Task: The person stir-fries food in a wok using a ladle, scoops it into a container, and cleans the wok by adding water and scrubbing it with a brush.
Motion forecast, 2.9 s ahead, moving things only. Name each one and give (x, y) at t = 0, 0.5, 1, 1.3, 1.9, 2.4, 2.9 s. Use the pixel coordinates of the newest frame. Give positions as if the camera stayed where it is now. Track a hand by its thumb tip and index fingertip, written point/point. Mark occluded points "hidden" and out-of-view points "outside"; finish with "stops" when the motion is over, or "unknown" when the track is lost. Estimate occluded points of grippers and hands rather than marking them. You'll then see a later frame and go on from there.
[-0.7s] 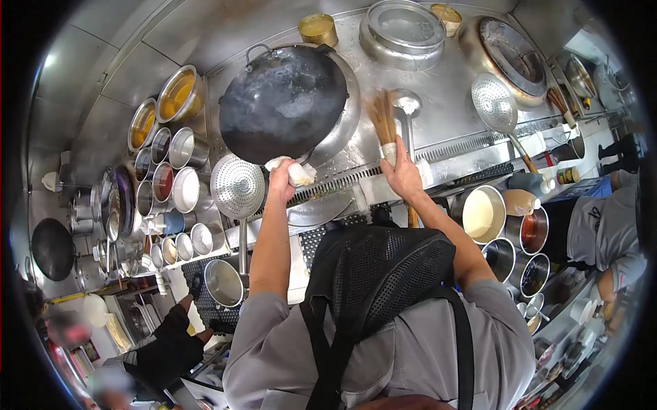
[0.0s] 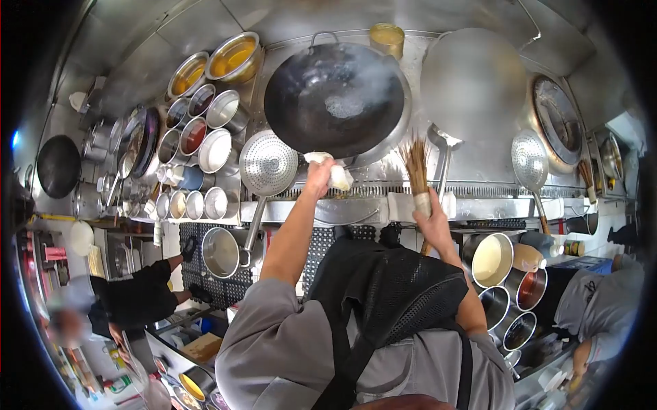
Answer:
large black wok: (335, 99) (368, 99) (321, 99) (325, 99) (319, 95) (324, 96) (325, 96)
bamboo wok brush: (417, 174) (337, 142) outside (295, 92) (341, 135) (286, 103) (354, 50)
white cloth: (333, 172) (328, 176) (325, 164) stops
left hand: (333, 159)/(334, 158) (341, 187)/(337, 177) (328, 156)/(323, 155) (327, 157)/(327, 157) (322, 151)/(321, 150) (322, 150)/(323, 153) (324, 150)/(326, 155)
right hand: (417, 212)/(433, 188) (343, 160)/(348, 130) outside (305, 106)/(316, 94) (357, 128)/(362, 125) (301, 115)/(308, 108) (346, 87)/(365, 75)

